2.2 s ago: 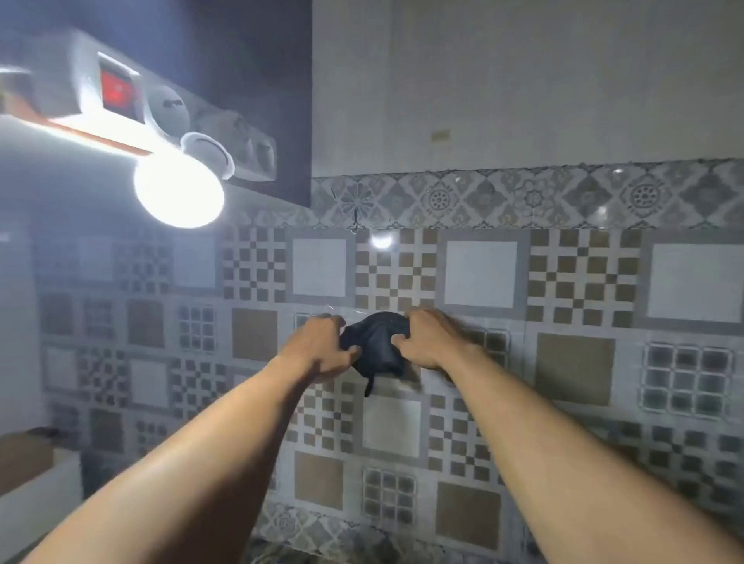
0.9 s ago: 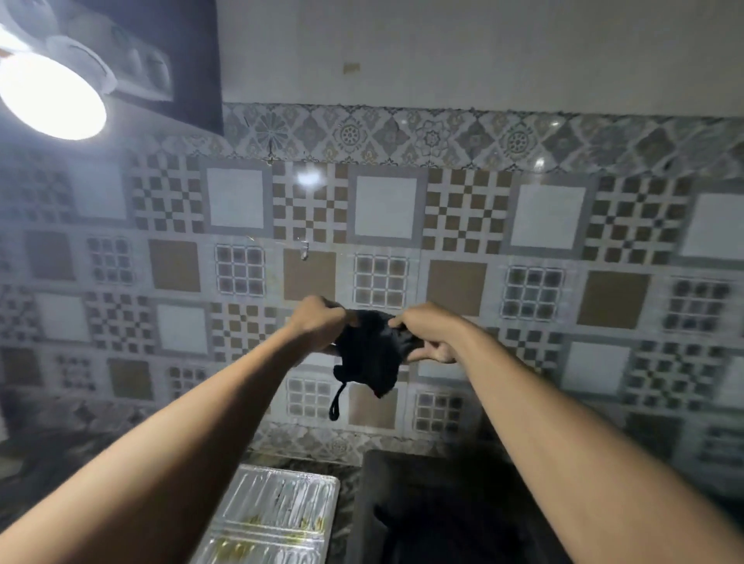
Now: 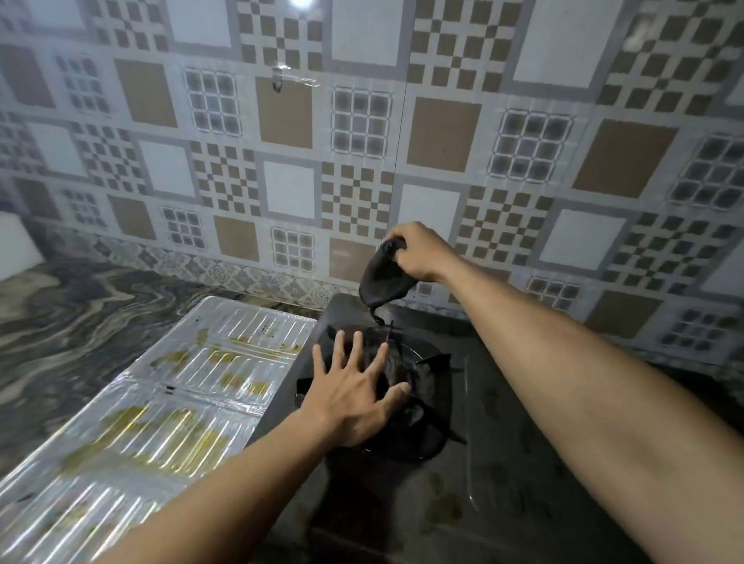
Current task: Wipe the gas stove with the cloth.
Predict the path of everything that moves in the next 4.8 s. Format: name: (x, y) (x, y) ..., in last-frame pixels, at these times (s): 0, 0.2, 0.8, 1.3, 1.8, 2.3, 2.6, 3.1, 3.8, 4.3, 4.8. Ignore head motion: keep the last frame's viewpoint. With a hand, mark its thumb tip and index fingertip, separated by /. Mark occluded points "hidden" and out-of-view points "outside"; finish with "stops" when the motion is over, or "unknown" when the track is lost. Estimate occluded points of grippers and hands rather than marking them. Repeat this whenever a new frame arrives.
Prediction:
dark gray cloth: (385, 277) (359, 275) (350, 312) (384, 315) (423, 321) (481, 343) (528, 339) (557, 375) (471, 393) (487, 399) (571, 439)
left hand: (406, 383)/(385, 340) (402, 382)/(383, 340) (399, 365)/(381, 329) (400, 365)/(384, 331) (417, 353)/(395, 316) (453, 360)/(442, 322) (453, 362)/(451, 327) (455, 367)/(456, 331) (449, 363)/(452, 332) (451, 377)/(451, 342) (452, 386)/(445, 347)
right hand: (403, 255)/(387, 252) (385, 255)/(359, 254) (343, 301)/(333, 289) (380, 308)/(364, 292) (423, 323)/(412, 306) (475, 334)/(475, 314) (527, 341)/(538, 323) (552, 367)/(564, 346) (473, 377)/(465, 354) (488, 392)/(488, 366) (566, 434)/(579, 406)

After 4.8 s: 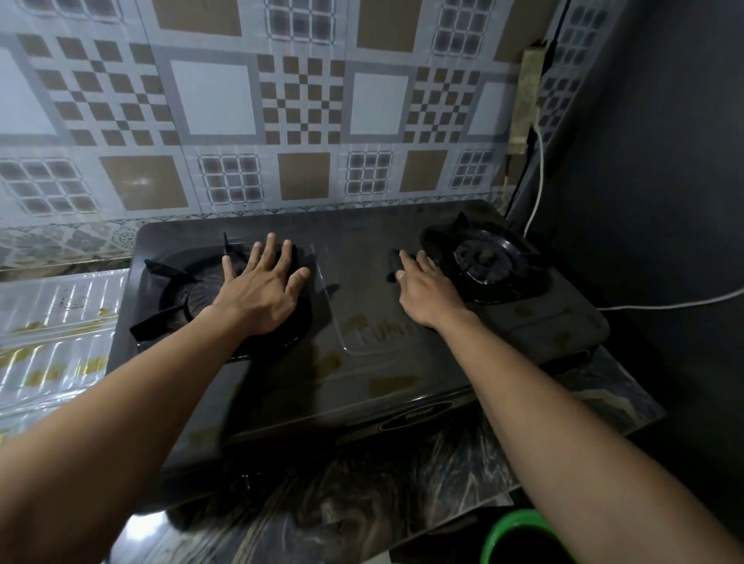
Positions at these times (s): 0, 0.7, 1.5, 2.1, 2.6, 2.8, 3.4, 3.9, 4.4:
dark gray cloth: (407, 274) (335, 296) (340, 353) (429, 319) (479, 324) (489, 324) (562, 301) (566, 286) (565, 276)
left hand: (304, 269)/(288, 238) (292, 280)/(283, 250) (304, 285)/(297, 254) (374, 289)/(360, 255) (405, 312)/(397, 284) (405, 312)/(397, 289) (420, 303)/(404, 276) (423, 305)/(406, 273) (426, 302)/(401, 266)
right hand: (402, 271)/(407, 249) (333, 290)/(326, 271) (328, 362)/(325, 328) (424, 325)/(427, 296) (478, 326)/(480, 303) (490, 327)/(495, 305) (560, 302)/(568, 290) (568, 292)/(571, 282) (565, 268)/(555, 258)

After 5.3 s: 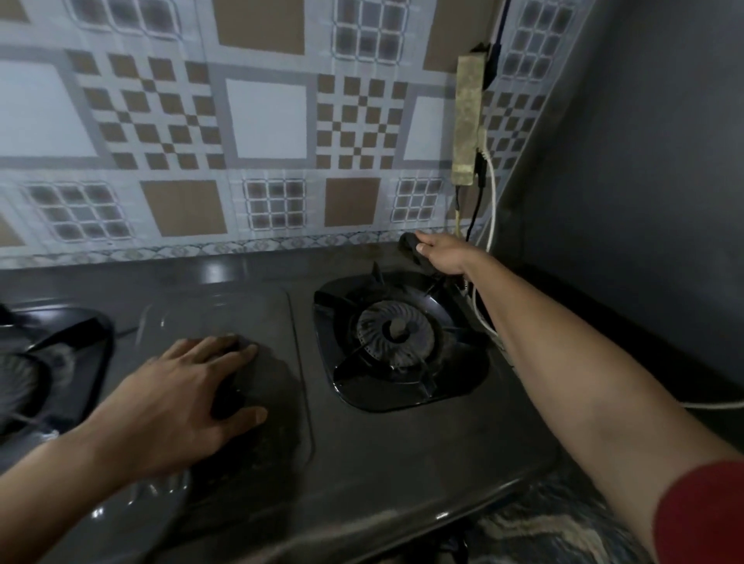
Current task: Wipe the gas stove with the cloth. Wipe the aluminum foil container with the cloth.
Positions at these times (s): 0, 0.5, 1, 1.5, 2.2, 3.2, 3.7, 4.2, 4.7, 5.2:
dark gray cloth: (416, 247) (396, 241) (346, 264) (267, 265) (240, 354) outside outside outside outside hidden
left hand: (266, 412)/(257, 341) (238, 396)/(239, 320) (244, 394)/(237, 317) (198, 380)/(197, 322) (104, 382)/(109, 335) outside outside outside unknown
right hand: (418, 243)/(417, 230) (398, 248)/(406, 234) (319, 254)/(330, 244) (269, 283)/(273, 246) (259, 364)/(246, 334) outside outside outside unknown

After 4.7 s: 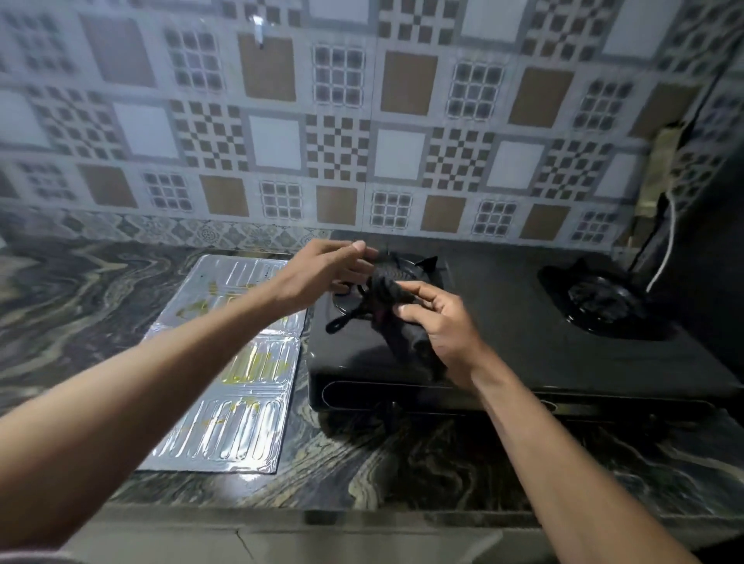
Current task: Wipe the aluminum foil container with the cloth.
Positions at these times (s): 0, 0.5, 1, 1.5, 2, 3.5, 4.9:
dark gray cloth: (393, 312) (347, 304) (319, 300) (251, 290) (201, 256) (211, 287) (253, 274)
left hand: (365, 250)/(378, 258) (315, 260)/(310, 265) (321, 330)/(297, 283) (246, 291)/(241, 270) (174, 240)/(185, 242) (181, 292)/(202, 256) (179, 289)/(201, 256)
right hand: (394, 311)/(386, 291) (359, 322)/(350, 272) (300, 283)/(300, 274) (244, 266)/(242, 261) (222, 239)/(207, 230) (210, 279)/(218, 266) (244, 267)/(251, 257)

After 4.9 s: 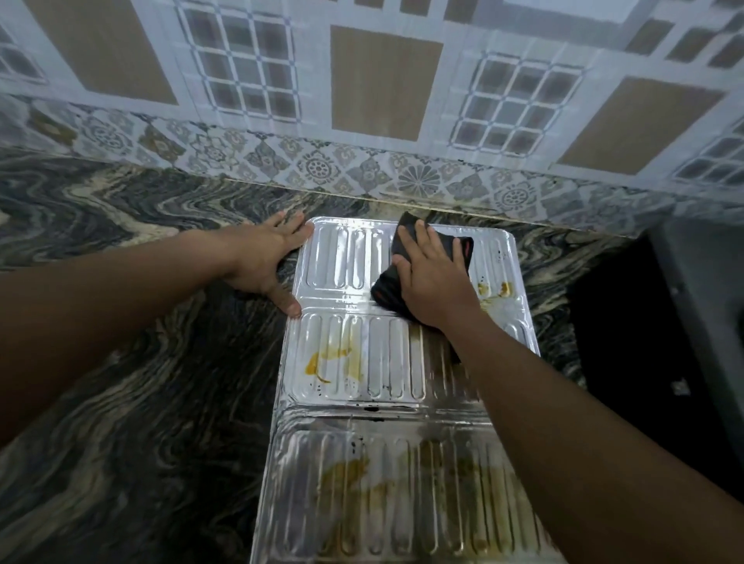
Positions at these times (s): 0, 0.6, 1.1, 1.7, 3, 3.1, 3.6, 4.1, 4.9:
dark gray cloth: (416, 267) (483, 290) (483, 297) (492, 362) (361, 427) (361, 427) (392, 428) (485, 436) (508, 525)
left hand: (302, 319)/(313, 220) (308, 321)/(319, 219) (305, 353)/(321, 250) (294, 364)/(311, 266) (284, 358)/(309, 260) (287, 358)/(312, 267) (273, 460)/(306, 314) (281, 481)/(319, 333) (274, 511)/(320, 340)
right hand: (402, 255)/(405, 226) (472, 274)/(486, 247) (472, 276)/(488, 250) (471, 343)/(483, 310) (330, 438)/(320, 391) (329, 437)/(319, 392) (360, 429)/(356, 379) (457, 425)/(461, 377) (484, 522)/(501, 463)

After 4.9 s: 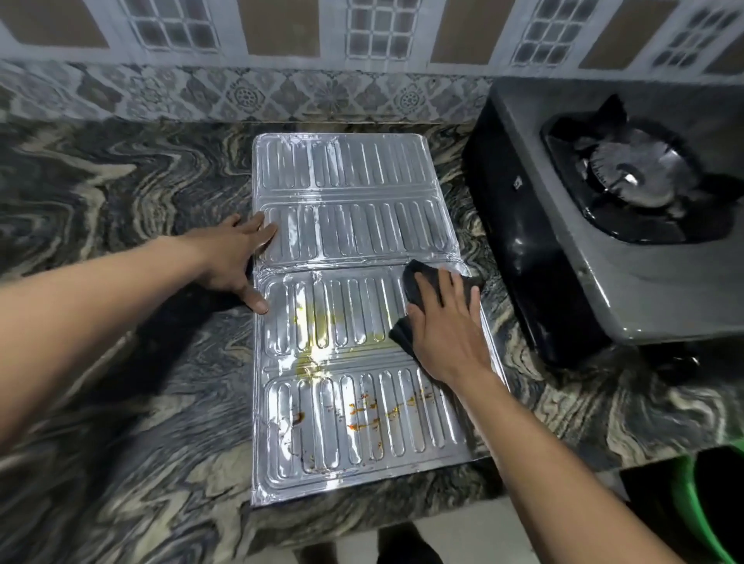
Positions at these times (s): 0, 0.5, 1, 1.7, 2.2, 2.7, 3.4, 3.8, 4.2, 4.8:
dark gray cloth: (434, 305) (426, 302) (317, 324) (374, 334) (434, 330) (451, 381) (300, 455) (393, 426) (463, 408) (477, 425)
left hand: (269, 318)/(277, 219) (261, 331)/(279, 244) (259, 331)/(277, 245) (260, 332)/(277, 245) (271, 346)/(289, 273) (271, 346)/(289, 273) (270, 342)/(288, 272) (270, 344)/(287, 270) (270, 344)/(286, 268) (472, 439)/(427, 434)
right hand: (416, 304)/(424, 272) (409, 296)/(416, 266) (294, 333)/(280, 302) (355, 331)/(355, 295) (419, 325)/(423, 292) (433, 372)/(446, 337) (279, 474)/(268, 423) (372, 426)/(372, 376) (440, 402)/(442, 359) (472, 384)/(462, 371)

